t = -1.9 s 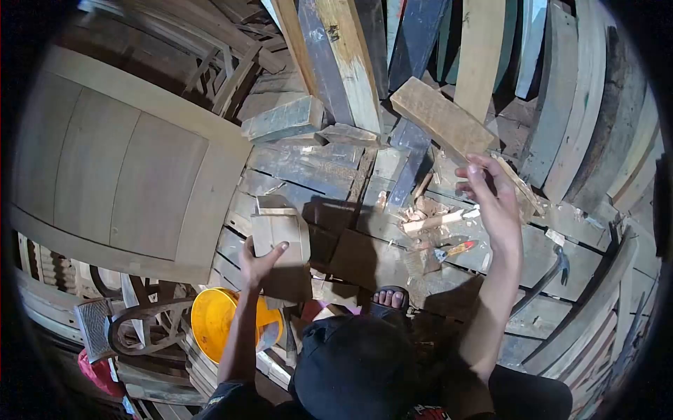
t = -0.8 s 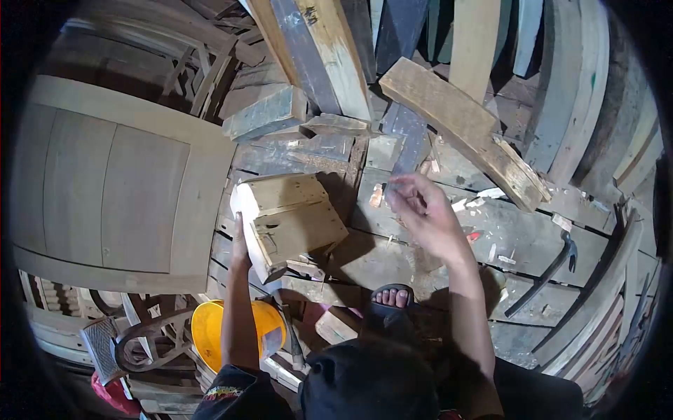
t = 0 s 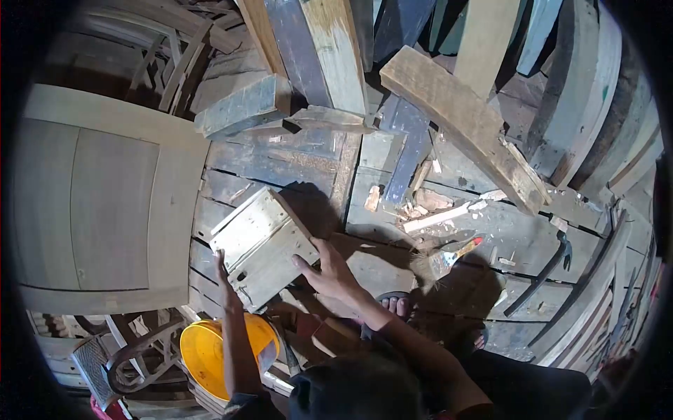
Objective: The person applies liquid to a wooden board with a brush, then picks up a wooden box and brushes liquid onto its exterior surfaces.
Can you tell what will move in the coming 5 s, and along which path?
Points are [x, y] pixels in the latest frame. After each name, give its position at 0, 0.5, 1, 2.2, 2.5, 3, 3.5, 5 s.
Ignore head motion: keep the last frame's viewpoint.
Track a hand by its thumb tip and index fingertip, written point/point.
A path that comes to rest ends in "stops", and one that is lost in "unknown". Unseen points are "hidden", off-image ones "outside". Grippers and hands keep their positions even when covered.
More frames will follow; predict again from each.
pale wooden box: [264, 247] [317, 227] [334, 232] [368, 200] [362, 199] [376, 204] stops
short pale wood strip: [436, 217] [436, 217] [436, 217] [436, 217] [436, 217] [436, 217] [454, 234] hidden
left hand: [218, 257]/[230, 249] [289, 260]/[291, 274] [310, 267]/[315, 269] [329, 223]/[335, 226] [331, 222]/[321, 217] [439, 234]/[444, 201] [461, 282]/[461, 229] [434, 278]/[451, 251]
right hand: [295, 259]/[313, 239] [353, 191]/[365, 183] [370, 184]/[380, 189] [502, 250]/[503, 230] [495, 238]/[488, 213] [478, 264]/[475, 232] [464, 235]/[466, 193] [523, 250]/[532, 235]

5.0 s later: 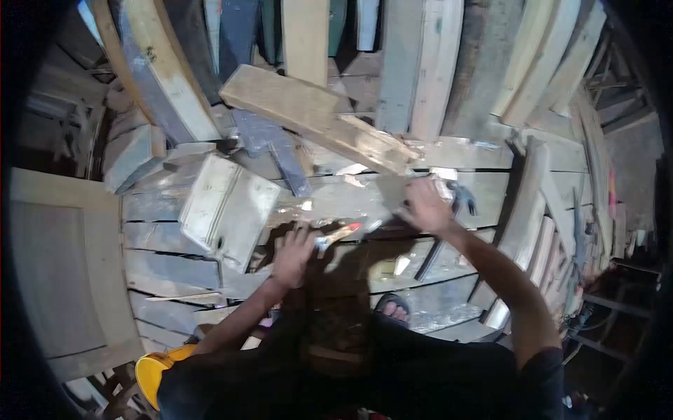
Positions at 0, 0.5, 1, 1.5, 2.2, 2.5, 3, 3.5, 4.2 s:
paintbrush with red-tipped yellow handle: [328, 239] [329, 239] [323, 247] [327, 251] [344, 285] [331, 285] [345, 289] [345, 275] [353, 281]
left hand: [310, 263]/[316, 234] [317, 261]/[318, 233] [301, 275]/[308, 241] [305, 276]/[313, 243] [327, 298]/[333, 276] [313, 300]/[317, 277] [326, 302]/[331, 281] [322, 291]/[332, 268] [331, 298]/[340, 270]
right hand: [399, 210]/[404, 193] [398, 218]/[387, 208] [353, 184]/[341, 173] [385, 205]/[369, 195] [332, 232]/[319, 218] [292, 241]/[294, 231] [339, 237]/[326, 234] [420, 242]/[407, 234] [436, 229]/[429, 210]

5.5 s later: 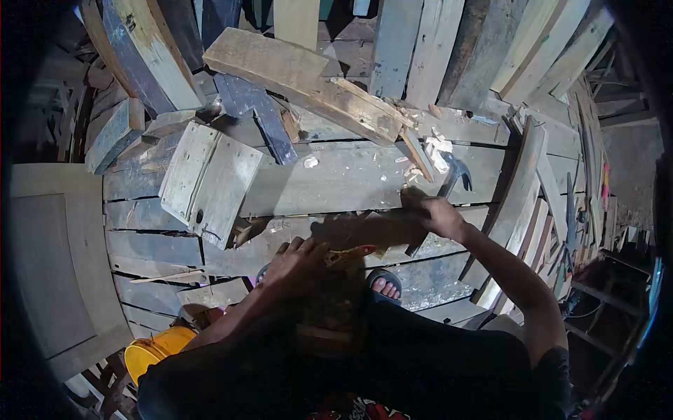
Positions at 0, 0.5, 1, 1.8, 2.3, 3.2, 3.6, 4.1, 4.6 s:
paintbrush with red-tipped yellow handle: [339, 255] [338, 255] [325, 227] [335, 241] [334, 242] [331, 241] [336, 239] [322, 223] [342, 216]
left hand: [320, 278]/[324, 245] [315, 276]/[323, 243] [295, 253]/[310, 219] [308, 268]/[319, 234] [307, 268]/[318, 233] [308, 263]/[315, 233] [312, 266]/[316, 231] [296, 245]/[312, 210] [293, 246]/[301, 195]
right hand: [423, 217]/[416, 207] [423, 216]/[408, 204] [412, 192]/[404, 162] [423, 213]/[415, 199] [421, 213]/[409, 192] [427, 217]/[418, 199] [418, 216]/[410, 207] [344, 230]/[336, 200] [363, 222]/[361, 206]

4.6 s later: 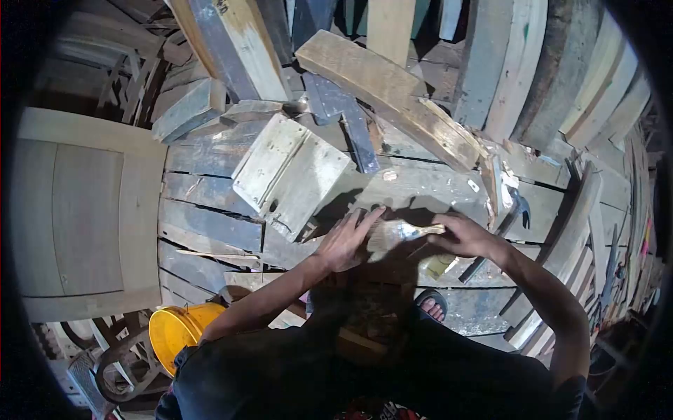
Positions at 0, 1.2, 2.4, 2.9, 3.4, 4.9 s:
pale wooden box: [290, 175] [286, 178] [335, 182] stops
paintbrush with red-tipped yellow handle: [413, 232] [348, 154] [396, 103] [418, 134] [400, 151] [342, 257]
small clear cup: hidden [277, 278] [277, 224] [318, 196] [318, 198] [342, 243]
left hand: [361, 252]/[381, 205] [289, 281]/[274, 254] [290, 234]/[262, 203] [331, 209]/[308, 155] [340, 216]/[318, 165] [354, 268]/[360, 236]
right hand: [432, 241]/[432, 226] [331, 173]/[317, 186] [405, 128]/[411, 123] [438, 144]/[438, 133] [452, 122]/[438, 123] [384, 267]/[362, 247]

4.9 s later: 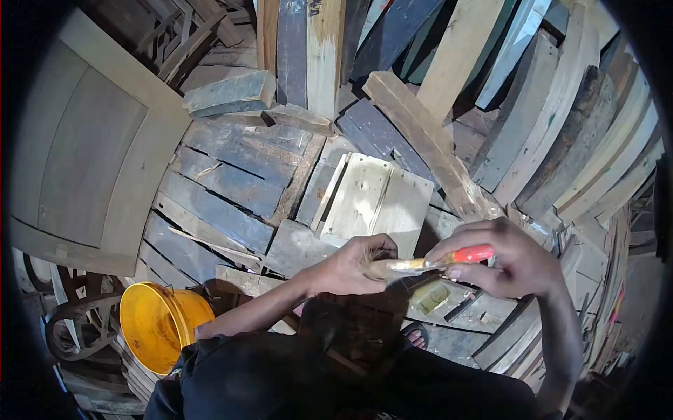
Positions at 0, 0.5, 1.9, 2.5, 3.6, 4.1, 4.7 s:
paintbrush with red-tipped yellow handle: [419, 265] [419, 225] [442, 251] [448, 250] [430, 237] [428, 248] [408, 253]
small clear cup: [381, 260] [371, 248] [380, 266] [388, 269] [374, 253] [382, 253] [372, 242]
left hand: [388, 284]/[397, 258] [392, 261]/[379, 225] [395, 292]/[402, 268] [406, 291]/[408, 259] [394, 271]/[396, 242] [396, 273]/[398, 241] [391, 260]/[391, 226]
right hand: [452, 275]/[437, 259] [443, 233]/[434, 221] [478, 261]/[462, 241] [462, 249]/[454, 240] [454, 245]/[446, 232] [453, 265]/[440, 248] [438, 278]/[414, 259]

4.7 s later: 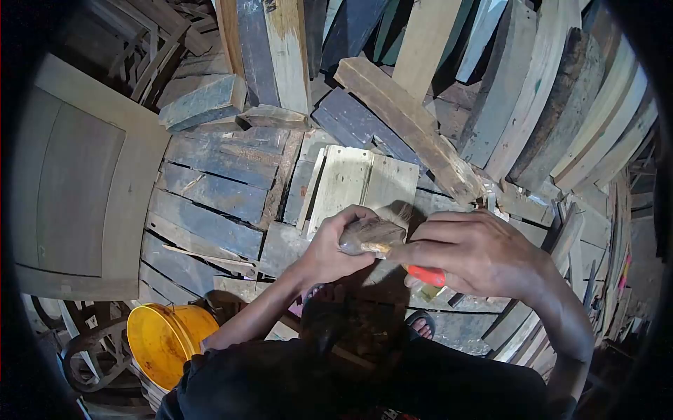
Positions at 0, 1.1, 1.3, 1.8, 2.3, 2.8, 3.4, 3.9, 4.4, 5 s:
paintbrush with red-tipped yellow handle: [387, 252] [427, 207] [429, 219] [405, 257] [406, 219] [391, 234] [409, 243] [436, 200] [403, 214] [387, 238]
small clear cup: [355, 238] [354, 233] [357, 238] [372, 258] [369, 238] [363, 238] [375, 248] [341, 244] [302, 257] [317, 266]
left hand: [378, 256]/[374, 219] [382, 245]/[379, 217] [380, 252]/[376, 228] [384, 276]/[388, 249] [393, 252]/[379, 225] [389, 252]/[379, 224] [391, 268]/[392, 242] [361, 254]/[351, 237] [322, 260]/[303, 244] [327, 275]/[317, 251]
right hand: [424, 275]/[395, 258] [468, 203]/[445, 196] [463, 218]/[448, 208] [434, 272]/[417, 250] [420, 217]/[416, 209] [407, 256]/[405, 231] [440, 255]/[423, 237] [471, 174]/[454, 180] [412, 205]/[412, 207] [404, 238]/[400, 230]

